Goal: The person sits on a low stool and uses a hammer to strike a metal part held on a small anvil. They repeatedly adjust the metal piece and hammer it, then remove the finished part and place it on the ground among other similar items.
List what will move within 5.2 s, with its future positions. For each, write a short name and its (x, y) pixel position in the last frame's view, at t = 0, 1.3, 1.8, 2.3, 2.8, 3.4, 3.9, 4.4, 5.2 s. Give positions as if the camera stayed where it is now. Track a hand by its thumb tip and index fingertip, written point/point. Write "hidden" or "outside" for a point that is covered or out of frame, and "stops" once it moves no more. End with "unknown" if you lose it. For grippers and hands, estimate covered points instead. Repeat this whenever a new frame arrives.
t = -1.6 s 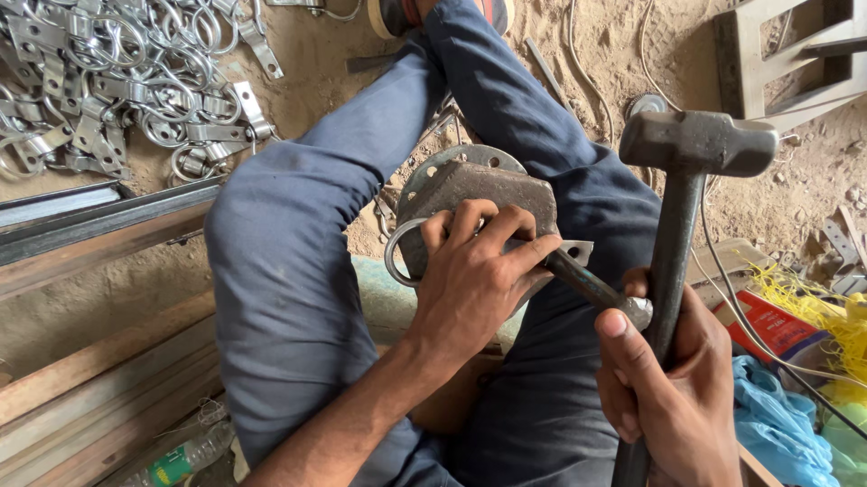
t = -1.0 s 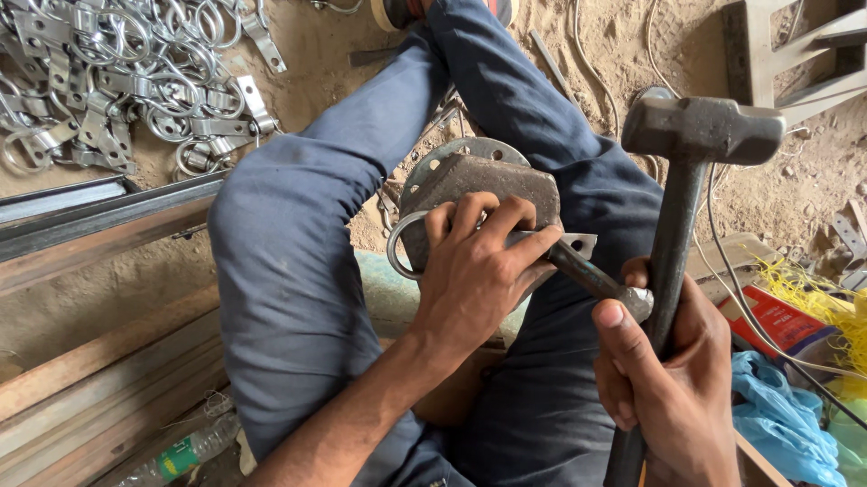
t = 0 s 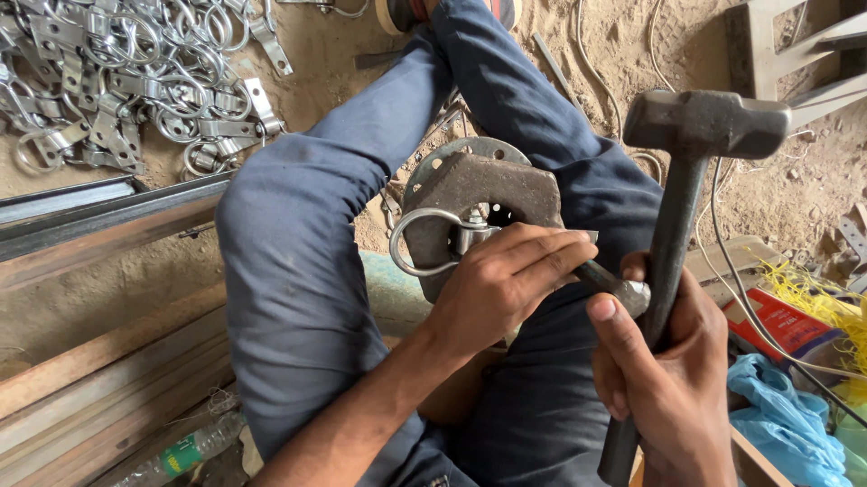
black-handled steel hammer: (676, 230) (668, 404) (624, 472) (639, 444) (639, 425) (640, 435) (626, 469) outside outside
steel punch: (600, 277) (584, 287) (538, 284) (474, 288) (501, 285) (543, 279) (563, 275) (555, 259) (480, 265)
left hand: (572, 277)/(589, 243) (586, 310)/(584, 264) (560, 305)/(547, 268) (548, 307)/(543, 278) (565, 297)/(559, 269) (571, 291)/(572, 253) (575, 299)/(570, 248) (571, 287)/(568, 233) (537, 295)/(528, 266)
right hand: (598, 294)/(617, 273) (614, 470)/(631, 451) outside/(588, 479) (651, 472)/(596, 461) (656, 459)/(597, 451) (657, 463)/(598, 455) outside/(584, 475) outside outside/(587, 485)

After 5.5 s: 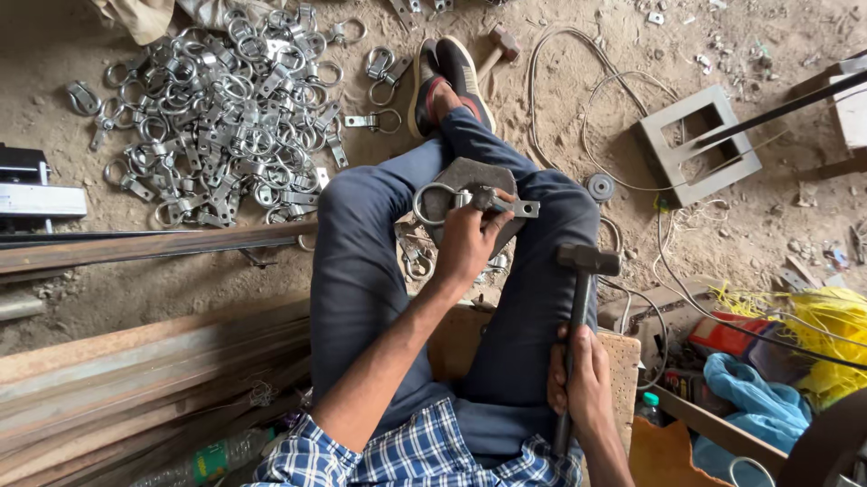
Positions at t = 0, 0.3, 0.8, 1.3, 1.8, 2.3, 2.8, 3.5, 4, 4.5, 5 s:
black-handled steel hammer: (577, 318) (578, 318) (578, 321) (579, 321) (571, 315) (561, 279) (559, 303) (501, 285) (500, 298) stops
steel punch: (482, 202) (485, 199) (489, 199) (497, 203) (516, 206) (511, 216) (409, 215) (399, 217) stops
left hand: (514, 213)/(509, 198) (513, 208)/(510, 197) (518, 210)/(512, 198) (518, 213)/(508, 202) (519, 219)/(511, 191) (506, 226)/(508, 196) (431, 226)/(432, 215) (410, 238)/(414, 227) (413, 239)/(407, 217) (413, 246)/(413, 231) (410, 245)/(413, 230)
right hand: (587, 330)/(557, 336) (588, 328)/(557, 338) (587, 329)/(558, 338) (589, 329)/(559, 339) (573, 330)/(555, 343) (546, 292)/(563, 287) (553, 322)/(542, 320) (501, 323)/(518, 313) (605, 281)/(699, 238) (517, 284)/(525, 258) (515, 287)/(521, 270)

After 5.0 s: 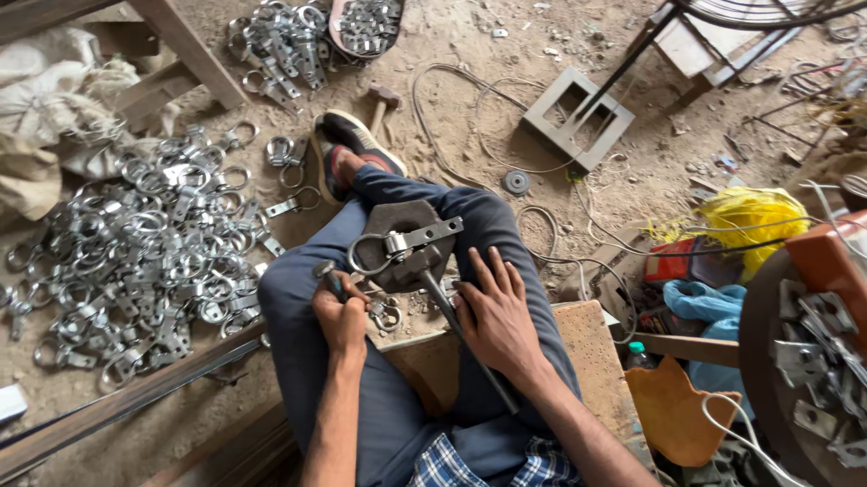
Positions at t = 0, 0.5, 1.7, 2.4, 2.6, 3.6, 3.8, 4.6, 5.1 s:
steel punch: (332, 281) (330, 285) (324, 279) (333, 272) (330, 265) (335, 260) (334, 259) (330, 266) (328, 267)
left hand: (356, 301)/(352, 286) (348, 284)/(349, 287) (345, 272)/(343, 281) (355, 258)/(352, 276) (356, 253)/(349, 276) (361, 254)/(347, 260) (359, 254)/(345, 260) (352, 259)/(345, 274) (348, 261)/(342, 275)
right hand: (458, 300)/(459, 284) (451, 306)/(452, 288) (432, 325)/(442, 290) (425, 323)/(446, 266) (434, 334)/(443, 286) (463, 252)/(464, 235) (471, 249)/(458, 235) (433, 278)/(448, 234) (431, 279)/(446, 229)

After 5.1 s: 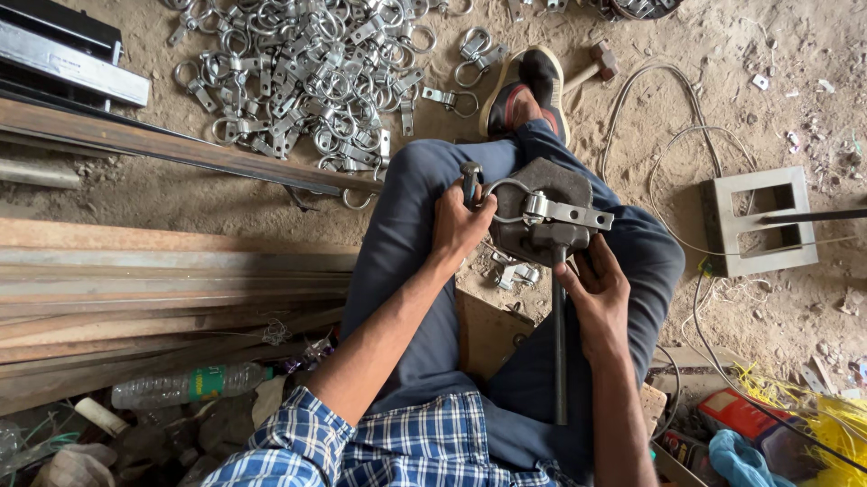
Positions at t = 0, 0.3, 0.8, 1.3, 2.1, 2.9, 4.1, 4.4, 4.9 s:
black-handled steel hammer: (559, 303) (559, 303) (565, 312) (685, 347) (742, 320) (741, 322) (733, 298) (752, 312) (674, 380)
steel punch: (470, 187) (471, 185) (481, 182) (544, 197) (568, 210) (599, 227) (600, 239) (602, 235) (580, 217)
left hand: (491, 195)/(476, 203) (491, 192)/(479, 197) (494, 187)/(482, 180) (552, 213)/(550, 198) (593, 224)/(593, 212) (604, 239)/(609, 213) (605, 246)/(612, 223) (604, 245)/(610, 221) (594, 229)/(597, 217)
right hand: (557, 269)/(596, 235) (548, 269)/(596, 233) (541, 290)/(562, 278) (654, 343)/(630, 320) (663, 332)/(632, 308) (678, 330)/(630, 307) (676, 316)/(661, 306) (666, 322)/(657, 330) (661, 365)/(618, 357)

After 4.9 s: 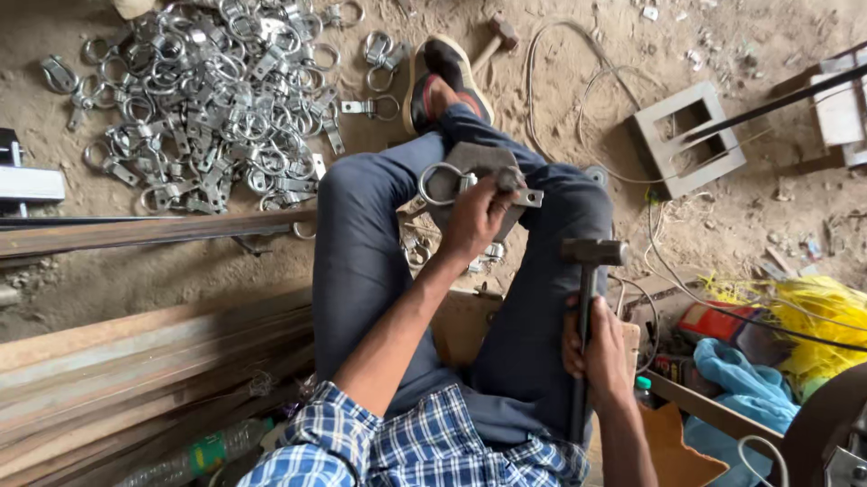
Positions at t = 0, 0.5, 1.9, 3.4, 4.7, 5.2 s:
black-handled steel hammer: (585, 311) (598, 305) (766, 284) (577, 298) (582, 322) (586, 303)
steel punch: (503, 185) (491, 183) (524, 202) (517, 179) (485, 171) (494, 169)
left hand: (517, 192)/(518, 180) (511, 188)/(514, 182) (521, 212)/(525, 189) (521, 186)/(519, 168) (503, 175)/(507, 166) (509, 175)/(513, 154)
right hand: (607, 297)/(571, 302) (618, 291)/(583, 299) (717, 315)/(683, 286) (593, 282)/(560, 297) (607, 304)/(567, 316) (606, 288)/(571, 303)

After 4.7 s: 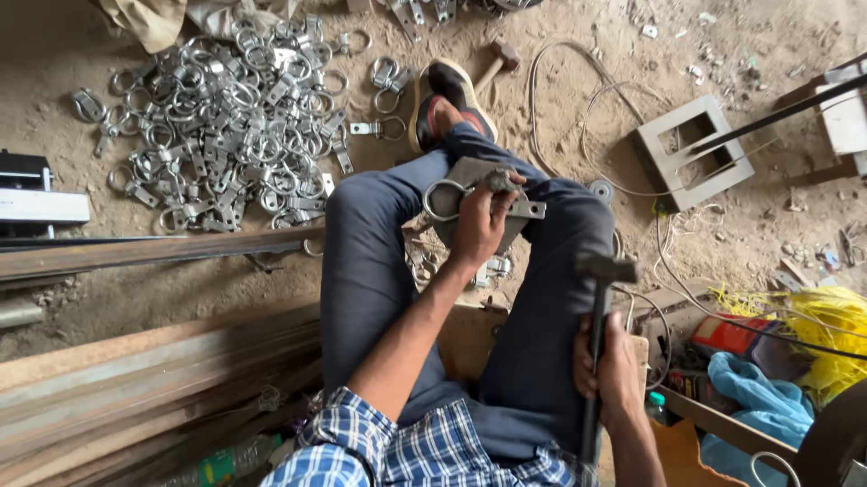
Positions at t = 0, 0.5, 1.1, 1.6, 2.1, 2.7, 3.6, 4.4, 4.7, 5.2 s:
black-handled steel hammer: (597, 331) (600, 312) (591, 301) (575, 259) (597, 336) (589, 324) (690, 307) (599, 328) (599, 327) (590, 318)
steel punch: (497, 185) (505, 183) (523, 193) (521, 209) (485, 189) (508, 197) (530, 207) (491, 190) (504, 191) (526, 196)
left hand: (514, 189)/(518, 180) (521, 188)/(523, 168) (523, 198)/(521, 183) (526, 208)/(532, 179) (506, 195)/(507, 186) (526, 199)/(528, 188) (529, 216)/(532, 195) (510, 193)/(513, 185) (521, 197)/(522, 186) (531, 208)/(527, 186)
right hand: (622, 313)/(582, 327) (620, 298)/(585, 313) (594, 284)/(576, 316) (600, 256)/(583, 268) (609, 319)/(580, 341) (600, 306)/(574, 333) (606, 273)/(609, 256) (614, 314)/(584, 328) (614, 315)/(584, 330) (596, 311)/(574, 328)

